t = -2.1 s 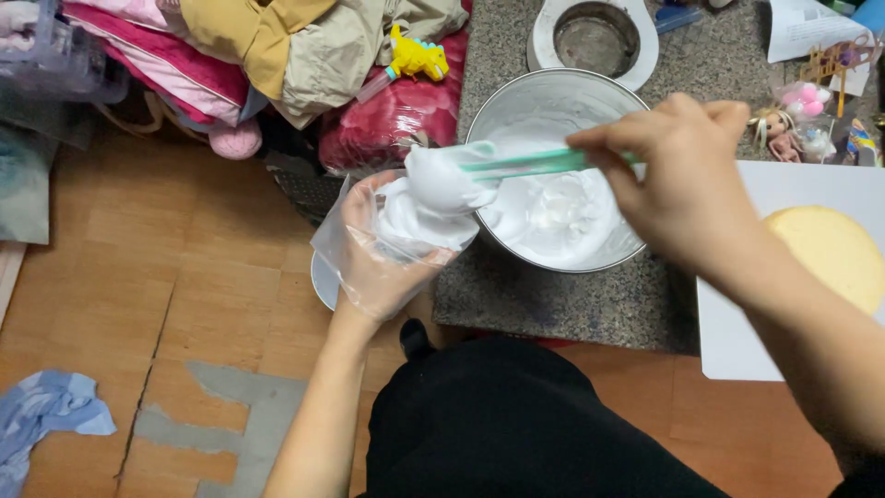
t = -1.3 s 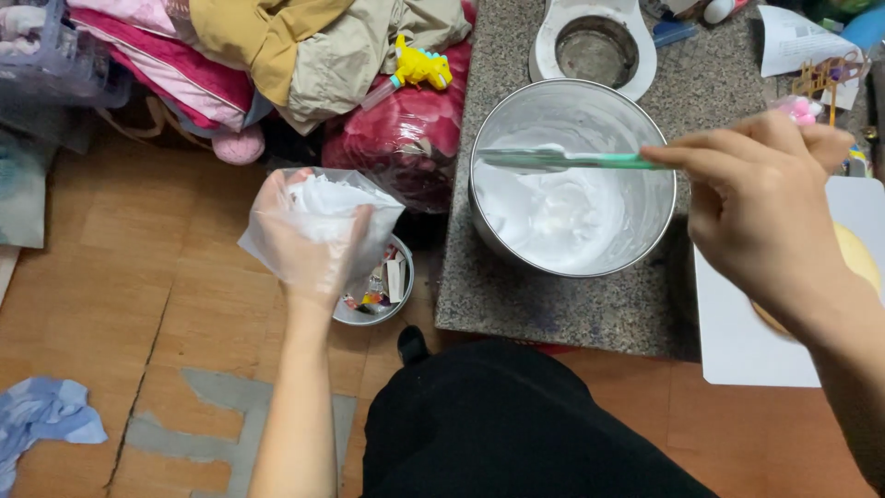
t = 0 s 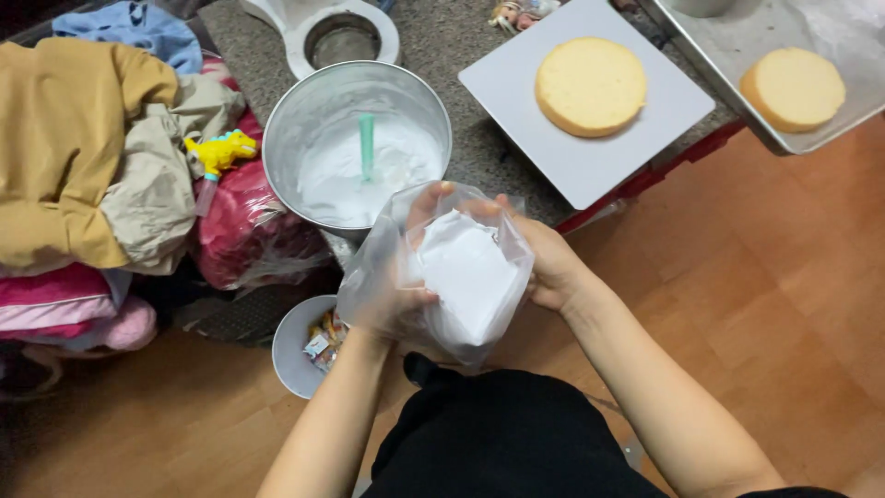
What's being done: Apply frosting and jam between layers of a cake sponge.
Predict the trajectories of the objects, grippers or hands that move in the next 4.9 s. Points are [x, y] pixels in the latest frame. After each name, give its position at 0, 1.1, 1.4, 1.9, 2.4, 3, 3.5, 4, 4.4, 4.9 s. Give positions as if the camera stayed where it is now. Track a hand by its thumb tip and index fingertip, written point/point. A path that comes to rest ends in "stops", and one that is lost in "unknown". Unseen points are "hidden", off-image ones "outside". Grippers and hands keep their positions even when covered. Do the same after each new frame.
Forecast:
plastic piping bag: [449, 270] [726, 332] [693, 336] [834, 310] outside outside outside outside outside [801, 153]
left hand: [440, 300]/[450, 187] [650, 322]/[648, 327] [625, 297]/[621, 306] [836, 319]/[826, 272] outside [880, 274]/outside outside outside outside [844, 175]/[861, 92]
right hand: [511, 198]/[468, 215] [845, 315]/[790, 304] [811, 352]/[770, 347] outside [836, 309]/outside outside/[852, 258] [797, 322]/[809, 283] outside outside [778, 139]/[753, 136]

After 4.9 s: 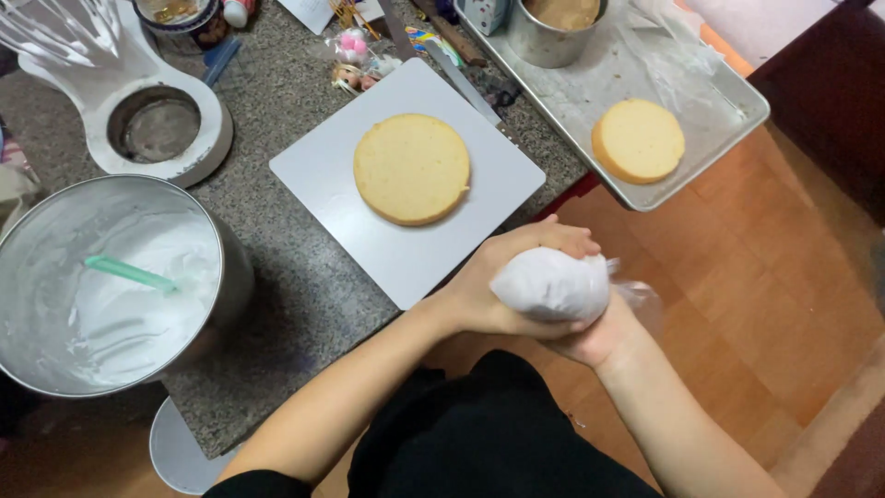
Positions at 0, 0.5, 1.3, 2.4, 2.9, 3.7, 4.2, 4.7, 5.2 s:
plastic piping bag: [556, 285] [483, 140] [469, 49] [474, 49] [481, 61] [481, 63] [478, 61] [486, 62] [489, 64]
square white cake board: [408, 180] [408, 180] [416, 159] [412, 154] [405, 153] [408, 148] [406, 147] [410, 150] [406, 157]
round sponge cake layer: [412, 169] [412, 169] [415, 154] [413, 154] [403, 153] [406, 144] [406, 144] [410, 148] [405, 155]
left hand: [572, 330]/[576, 244] [466, 97]/[512, 113] [356, 237]/[353, 235] [324, 230]/[341, 223] [348, 256]/[386, 240] [283, 281]/[307, 248] [282, 291]/[302, 254] stops
right hand: [557, 251]/[529, 252] [515, 141]/[471, 99] outside/[468, 32] outside/[477, 26] outside/[493, 33] outside/[496, 32] outside/[494, 27] outside/[497, 25] outside/[499, 21]

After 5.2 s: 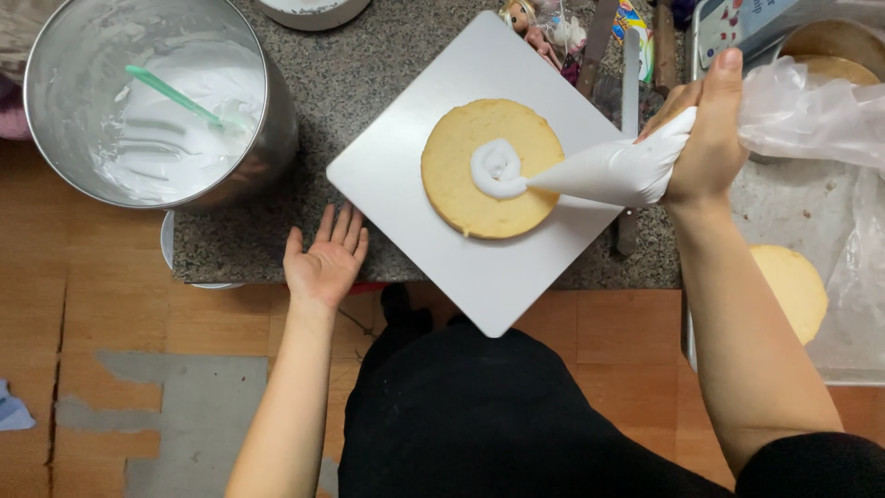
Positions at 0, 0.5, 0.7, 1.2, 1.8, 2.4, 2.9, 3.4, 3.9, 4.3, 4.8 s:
plastic piping bag: [629, 169] [631, 168] [630, 168] [633, 167] [638, 172] [677, 184] [589, 202] [580, 222] [677, 216] [616, 217] [635, 221]
square white cake board: [491, 173] [489, 167] [493, 165] [498, 163] [499, 168] [492, 172] [503, 206] [503, 206] [503, 206] [504, 185] [509, 185]
round sponge cake layer: [492, 167] [491, 160] [496, 158] [502, 156] [503, 164] [495, 167] [498, 191] [498, 191] [498, 191] [500, 178] [504, 175]
left hand: [293, 226]/[334, 201] [293, 228]/[333, 202] [295, 229]/[333, 202] [295, 230]/[333, 201] [310, 221]/[357, 195] [311, 200]/[360, 190] [746, 199]/[776, 99] outside/[787, 330] [421, 238]/[378, 211] [411, 255]/[452, 258] [334, 222]/[364, 214]
right hand: [739, 66]/[680, 131] [736, 68]/[679, 127] [735, 66]/[682, 127] [736, 56]/[693, 118] [738, 60]/[696, 119] [834, 103]/[704, 96] [753, 136]/[706, 57] [766, 165]/[734, 108] [815, 188]/[736, 199] [738, 172]/[659, 205] [755, 165]/[679, 220]

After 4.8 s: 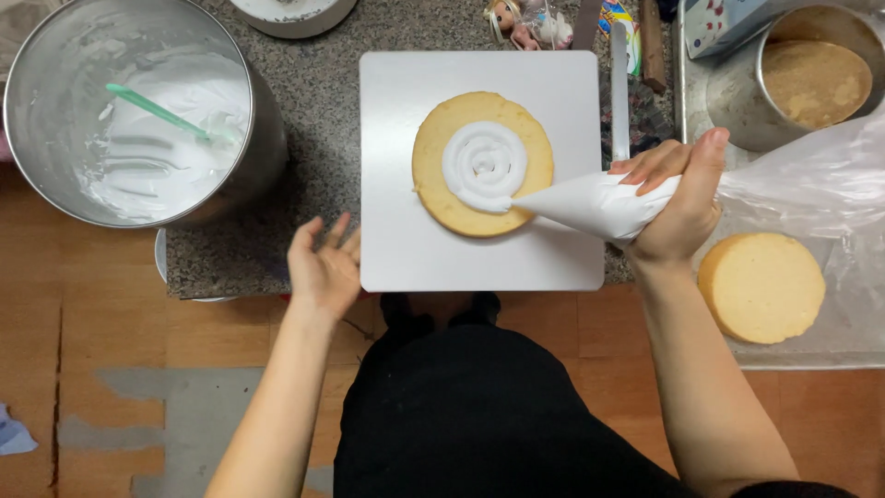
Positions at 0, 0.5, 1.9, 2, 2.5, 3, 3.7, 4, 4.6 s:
plastic piping bag: [615, 203] [611, 199] [627, 200] [628, 201] [627, 198] [627, 197] [625, 202] [640, 204] [684, 194]
left hand: [319, 222]/[350, 213] [303, 260]/[324, 247] [309, 261]/[323, 244] [310, 261]/[323, 244] [312, 261]/[324, 244] [318, 263]/[331, 245] [340, 254]/[369, 238] [330, 232]/[389, 221] [639, 235]/[649, 116]
right hand: [730, 139]/[659, 199] [730, 128]/[661, 191] [745, 121]/[684, 187] [747, 119]/[684, 187] [743, 115]/[683, 176] [743, 113]/[690, 166] [734, 114]/[686, 172] [768, 129]/[694, 188] [700, 131]/[603, 76]

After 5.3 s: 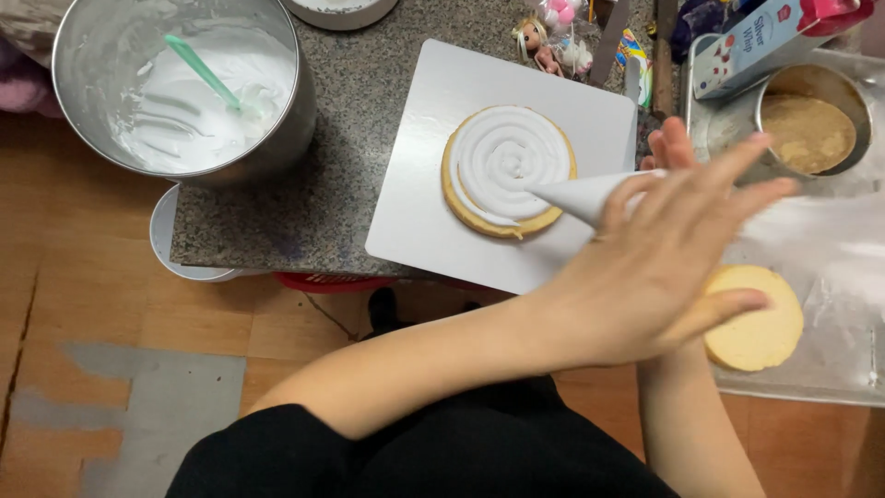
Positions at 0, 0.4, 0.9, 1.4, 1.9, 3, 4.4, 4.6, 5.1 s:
plastic piping bag: [606, 199] [650, 227] [623, 227] [628, 227] [631, 225] [640, 218] [717, 235] [754, 266] [677, 225]
left hand: [745, 297]/[759, 202] [453, 303]/[463, 303] [418, 270]/[422, 265] [327, 244]/[321, 228] [315, 250]/[311, 235] [313, 254]/[309, 239] [359, 242]/[375, 232] [377, 216]/[394, 217] [398, 195]/[401, 185]
right hand: [741, 187]/[708, 139] [779, 199]/[706, 210] [736, 184]/[668, 224] [740, 182]/[674, 228] [745, 179]/[680, 225] [754, 166]/[692, 215] [842, 238]/[792, 234] [819, 288]/[793, 244] [680, 262]/[668, 234]

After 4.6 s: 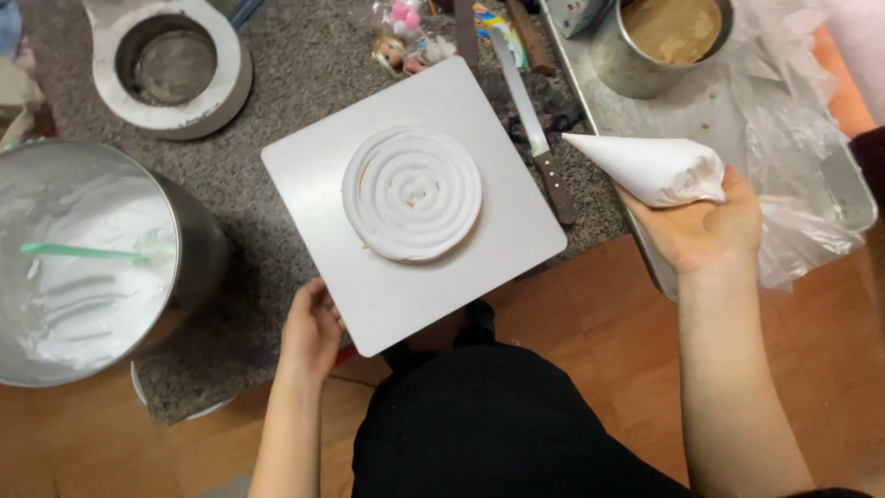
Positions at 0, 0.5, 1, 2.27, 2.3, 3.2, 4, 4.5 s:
plastic piping bag: [664, 170] [597, 154] [564, 140] [560, 153] stops
square white cake board: [413, 201] [421, 199] [443, 209] stops
round sponge cake layer: [412, 194] [420, 188] [442, 197] stops
jam bottle with white cap: hidden hidden outside outside outside [405, 330] [456, 386] [515, 346]
left hand: [319, 284]/[337, 275] [330, 254]/[331, 242] [331, 240]/[299, 213] [315, 305]/[276, 303] [317, 297]/[277, 293] [403, 362]/[361, 284] [391, 394]/[376, 302] [423, 398]/[419, 304]
right hand: [724, 165]/[684, 137] [614, 186]/[592, 166] [592, 116]/[552, 124] outside outside [488, 255]/[486, 192] [541, 335]/[511, 289] [551, 297]/[528, 263]

